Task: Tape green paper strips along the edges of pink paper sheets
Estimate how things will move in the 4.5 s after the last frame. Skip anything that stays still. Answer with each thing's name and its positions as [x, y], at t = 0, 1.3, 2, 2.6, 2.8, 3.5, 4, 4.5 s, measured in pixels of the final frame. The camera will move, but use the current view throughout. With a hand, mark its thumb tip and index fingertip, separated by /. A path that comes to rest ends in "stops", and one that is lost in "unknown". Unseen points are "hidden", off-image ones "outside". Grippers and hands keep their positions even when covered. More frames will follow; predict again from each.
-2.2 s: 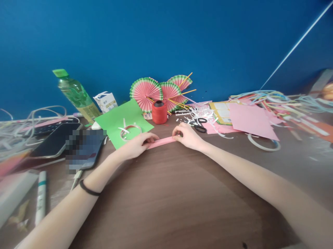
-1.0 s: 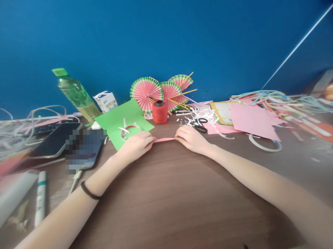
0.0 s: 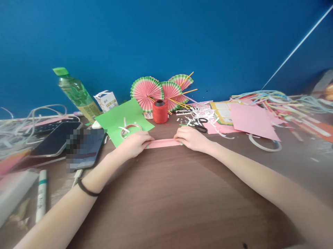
left hand: [149, 141]/[154, 143] [146, 144]/[151, 148] [149, 150]/[154, 152] [149, 156]/[160, 145] [150, 155]/[159, 145] [157, 146]/[155, 149] [156, 139]/[156, 138] [155, 143]/[157, 135]
right hand: [175, 138]/[175, 142] [183, 141]/[178, 144] [183, 146]/[180, 149] [179, 150]/[171, 142] [179, 149]/[170, 142] [176, 144]/[175, 144] [173, 139]/[169, 136] [174, 140]/[169, 132]

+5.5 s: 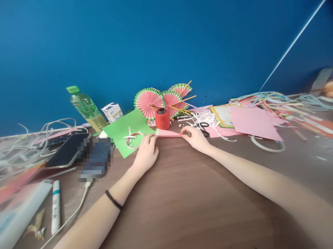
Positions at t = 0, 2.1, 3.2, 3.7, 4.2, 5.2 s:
pleated pink paper with green edge: [169, 133] [188, 120] stops
flat pink paper sheet: [254, 122] hidden [254, 122] [171, 147] [175, 153] [176, 161]
left hand: [155, 147]/[158, 137] [156, 147]/[160, 143] [156, 147]/[160, 143] [155, 147]/[158, 143] [153, 144]/[158, 139] [119, 134]/[118, 128]

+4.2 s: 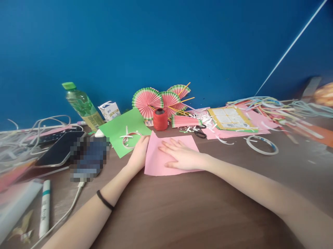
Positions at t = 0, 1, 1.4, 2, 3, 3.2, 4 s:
flat pink paper sheet: [172, 154] [172, 162] stops
green paper sheet: [125, 131] [127, 129] [125, 118] [121, 87] [172, 144] [177, 152] [165, 146]
left hand: [150, 144]/[155, 140] [115, 133]/[114, 127] unknown
right hand: [164, 165]/[159, 147] [159, 167]/[159, 154] [159, 167]/[158, 155] [159, 168]/[157, 151] [171, 146]/[165, 142] [176, 148]/[164, 139] [192, 121]/[189, 123]

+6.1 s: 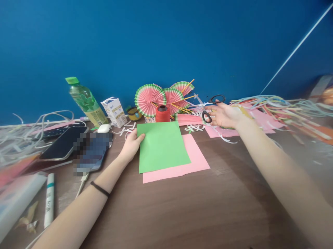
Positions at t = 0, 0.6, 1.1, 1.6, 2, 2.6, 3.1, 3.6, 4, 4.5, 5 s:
green paper sheet: [162, 146] [163, 146] [163, 147] [162, 142] [157, 130] [140, 116] [142, 117] [141, 117] [142, 118] stops
black-handled scissors: [207, 108] [205, 113] [210, 111] [204, 119] [196, 128] [183, 128] stops
left hand: [148, 135]/[147, 130] [147, 135]/[147, 130] [148, 135]/[147, 130] [146, 133]/[145, 128] [140, 128]/[138, 125] [124, 122]/[122, 118] [125, 122]/[123, 118] [126, 122]/[125, 120] stops
right hand: [212, 102]/[202, 111] [204, 116]/[205, 115] [203, 108]/[205, 113] unknown

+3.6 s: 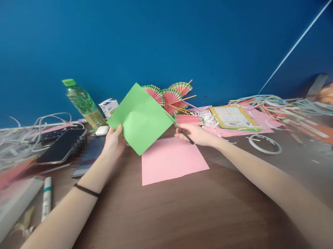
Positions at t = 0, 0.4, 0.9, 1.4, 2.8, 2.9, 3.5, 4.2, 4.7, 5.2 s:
green paper sheet: [139, 118] [140, 120] [140, 120] [141, 121] [151, 127] [151, 127] [151, 127] [158, 133] stops
left hand: [124, 124]/[123, 122] [125, 125]/[123, 123] [124, 126]/[123, 123] [125, 126]/[123, 123] [136, 130]/[133, 125] [136, 130]/[133, 125] [135, 130]/[133, 125] [142, 133]/[140, 127] [142, 134]/[140, 127] [144, 135]/[142, 128]
right hand: [175, 137]/[180, 137] [175, 137]/[180, 137] [175, 138]/[182, 137] [176, 138]/[184, 137] [175, 135]/[185, 135] [175, 135]/[185, 135] [175, 136]/[186, 135] [175, 131]/[187, 133] [174, 132]/[187, 133] [175, 131]/[185, 135]

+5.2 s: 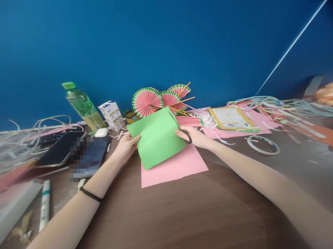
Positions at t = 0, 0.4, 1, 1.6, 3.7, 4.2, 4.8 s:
green paper sheet: [158, 137] [161, 142] [161, 142] [161, 142] hidden hidden [153, 133]
black-handled scissors: [181, 130] [182, 129] [182, 129] [181, 128] [174, 141] [173, 142] [182, 137]
right hand: [174, 133]/[184, 137] [174, 131]/[184, 135] [174, 131]/[185, 134] [174, 132]/[186, 134] [175, 130]/[171, 150] [175, 129]/[170, 151] [176, 130]/[172, 145]

